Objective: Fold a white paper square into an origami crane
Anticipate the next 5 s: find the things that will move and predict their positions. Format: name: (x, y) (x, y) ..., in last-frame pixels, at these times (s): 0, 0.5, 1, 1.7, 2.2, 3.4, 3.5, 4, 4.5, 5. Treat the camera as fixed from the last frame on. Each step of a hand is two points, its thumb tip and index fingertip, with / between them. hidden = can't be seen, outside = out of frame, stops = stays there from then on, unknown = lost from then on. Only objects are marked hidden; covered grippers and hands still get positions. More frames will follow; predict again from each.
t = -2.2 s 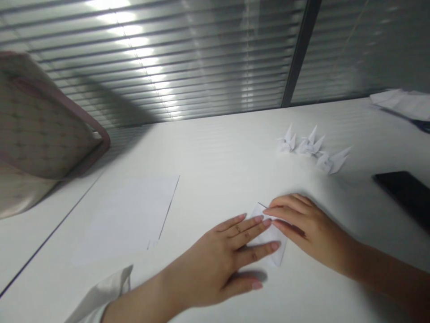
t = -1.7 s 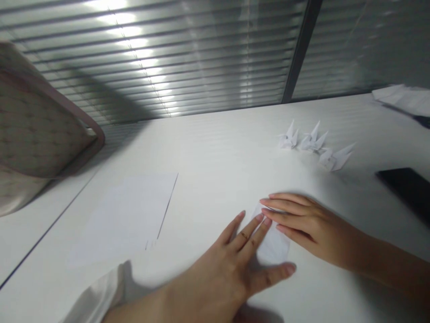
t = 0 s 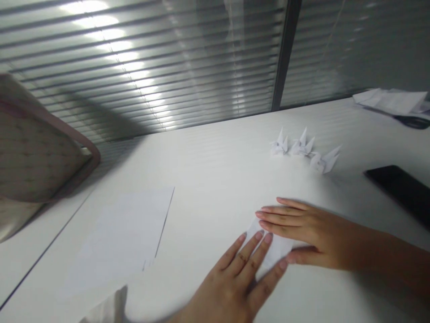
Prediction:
folded white paper square: (270, 246) (268, 256) (267, 240) (264, 243) (262, 241) (260, 246) (261, 246) (259, 242) (268, 247) (284, 245)
left hand: outside/(287, 264) (267, 300)/(288, 267) (261, 286)/(281, 265) (241, 294)/(253, 267) (229, 315)/(257, 269) (241, 296)/(253, 250) (242, 292)/(255, 249) (242, 288)/(253, 242) (255, 285)/(248, 214) (268, 254)/(266, 227)
right hand: (289, 264)/(259, 227) (282, 262)/(252, 234) (272, 223)/(254, 201) (272, 208)/(267, 186) (286, 257)/(261, 221) (293, 270)/(263, 246) (291, 281)/(261, 249) (290, 255)/(264, 248) (284, 249)/(263, 247) (294, 219)/(317, 220)

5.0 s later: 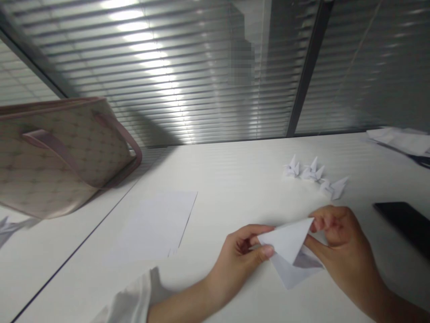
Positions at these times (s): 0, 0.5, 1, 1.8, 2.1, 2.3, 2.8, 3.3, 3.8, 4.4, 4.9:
folded white paper square: (290, 249) (285, 243) (282, 247) (285, 249) (276, 248) (272, 255) (273, 259) (277, 265) (289, 268) (284, 262) (281, 261)
left hand: (277, 251)/(276, 233) (275, 247)/(272, 233) (271, 239)/(273, 227) (276, 262)/(280, 233) (264, 254)/(275, 232) (268, 256)/(276, 239) (266, 251)/(276, 242) (270, 251)/(280, 245) (282, 258)/(269, 226) (290, 261)/(288, 271) (298, 276)/(285, 265)
right hand: (301, 230)/(320, 232) (286, 252)/(270, 238) (283, 243)/(271, 238) (276, 254)/(274, 257) (289, 241)/(295, 227) (292, 247)/(282, 244) (295, 251)/(286, 249) (300, 260)/(293, 262) (295, 245)/(283, 242) (295, 255)/(276, 244) (290, 259)/(276, 245)

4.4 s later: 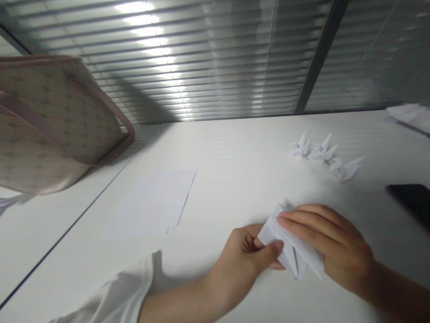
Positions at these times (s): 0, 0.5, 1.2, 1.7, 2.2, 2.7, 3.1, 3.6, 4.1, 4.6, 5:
folded white paper square: (288, 242) (283, 241) (284, 240) (285, 243) (269, 208) (265, 200) (264, 201) (271, 220) (264, 212) stops
left hand: (296, 242)/(291, 251) (303, 257)/(288, 245) (309, 267)/(293, 256) (289, 240)/(273, 203) (263, 208)/(251, 188) (264, 215)/(241, 185) (263, 214)/(250, 189) (254, 226)/(253, 182) (260, 211)/(251, 198) (259, 210)/(247, 198) (262, 213)/(249, 200)
right hand: (298, 236)/(279, 225) (293, 239)/(279, 225) (298, 238)/(281, 222) (291, 221)/(278, 214) (289, 242)/(289, 235) (296, 223)/(287, 222) (291, 219)/(289, 222) (298, 237)/(304, 244) (294, 217)/(297, 223) (293, 213)/(292, 212) (285, 215)/(288, 224)

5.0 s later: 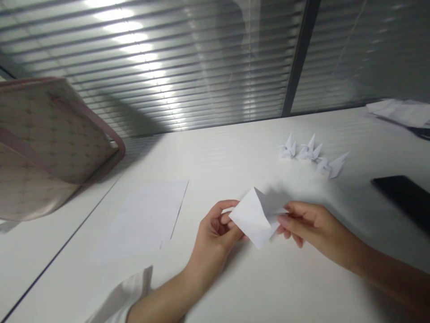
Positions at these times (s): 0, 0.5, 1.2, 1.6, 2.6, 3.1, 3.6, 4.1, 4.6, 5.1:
folded white paper square: (256, 217) (253, 216) (270, 221) (264, 226) (262, 219) (276, 232) (286, 253) (295, 254) (298, 267) (296, 265)
left hand: (252, 220)/(241, 207) (265, 223)/(240, 197) (271, 243)/(259, 205) (266, 227)/(259, 222) (254, 218)/(252, 228) (271, 242)/(265, 242) (281, 253)/(282, 265) (281, 250)/(301, 271) (284, 264)/(287, 295) (288, 273)/(291, 298)
right hand: (277, 219)/(281, 228) (274, 225)/(270, 237) (272, 228)/(268, 229) (278, 221)/(268, 228) (288, 207)/(277, 195) (292, 217)/(278, 207) (292, 230)/(290, 240) (306, 240)/(288, 241) (321, 268)/(292, 262) (309, 279)/(284, 282)

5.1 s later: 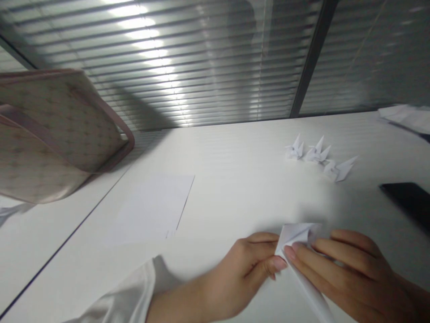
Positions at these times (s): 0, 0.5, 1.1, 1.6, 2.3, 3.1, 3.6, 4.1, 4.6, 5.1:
folded white paper square: (300, 260) (298, 259) (278, 237) (268, 224) (286, 233) (281, 231) (274, 234) (265, 236) (260, 230) (267, 231)
left hand: (292, 266)/(292, 291) (287, 256)/(291, 287) (256, 220)/(262, 244) (266, 229)/(270, 234) (275, 253)/(289, 258) (272, 234)/(271, 233) (275, 230)/(256, 205) (272, 235)/(275, 228) (266, 225)/(272, 233) (263, 215)/(266, 229)
right hand: (312, 274)/(287, 275) (318, 273)/(287, 264) (286, 262)/(271, 226) (289, 230)/(279, 231) (283, 224)/(288, 234) (288, 210)/(287, 211) (284, 214)/(283, 224) (286, 223)/(284, 221) (282, 227)/(280, 222) (278, 223)/(282, 235)

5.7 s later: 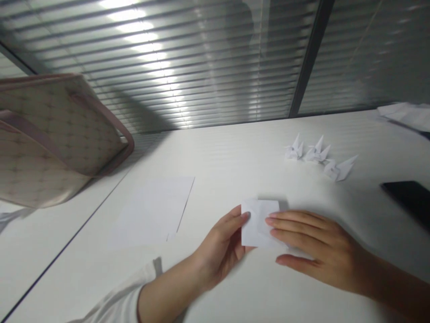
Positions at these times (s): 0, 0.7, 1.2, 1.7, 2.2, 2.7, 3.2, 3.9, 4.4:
folded white paper square: (262, 223) (263, 225) (266, 224) (284, 241) (293, 237) (282, 227) (280, 221) stops
left hand: (252, 215)/(260, 209) (253, 214)/(265, 211) (257, 215)/(260, 201) (287, 249)/(281, 216) (280, 237)/(279, 220) (261, 221)/(263, 203) (267, 227)/(262, 200) (275, 231)/(266, 203) (268, 228)/(262, 204)
right hand: (282, 255)/(270, 240) (286, 246)/(272, 233) (296, 242)/(276, 236) (298, 237)/(278, 228) (310, 226)/(326, 253) (281, 257)/(270, 225) (285, 232)/(281, 242) (279, 231)/(266, 219) (277, 227)/(268, 219)

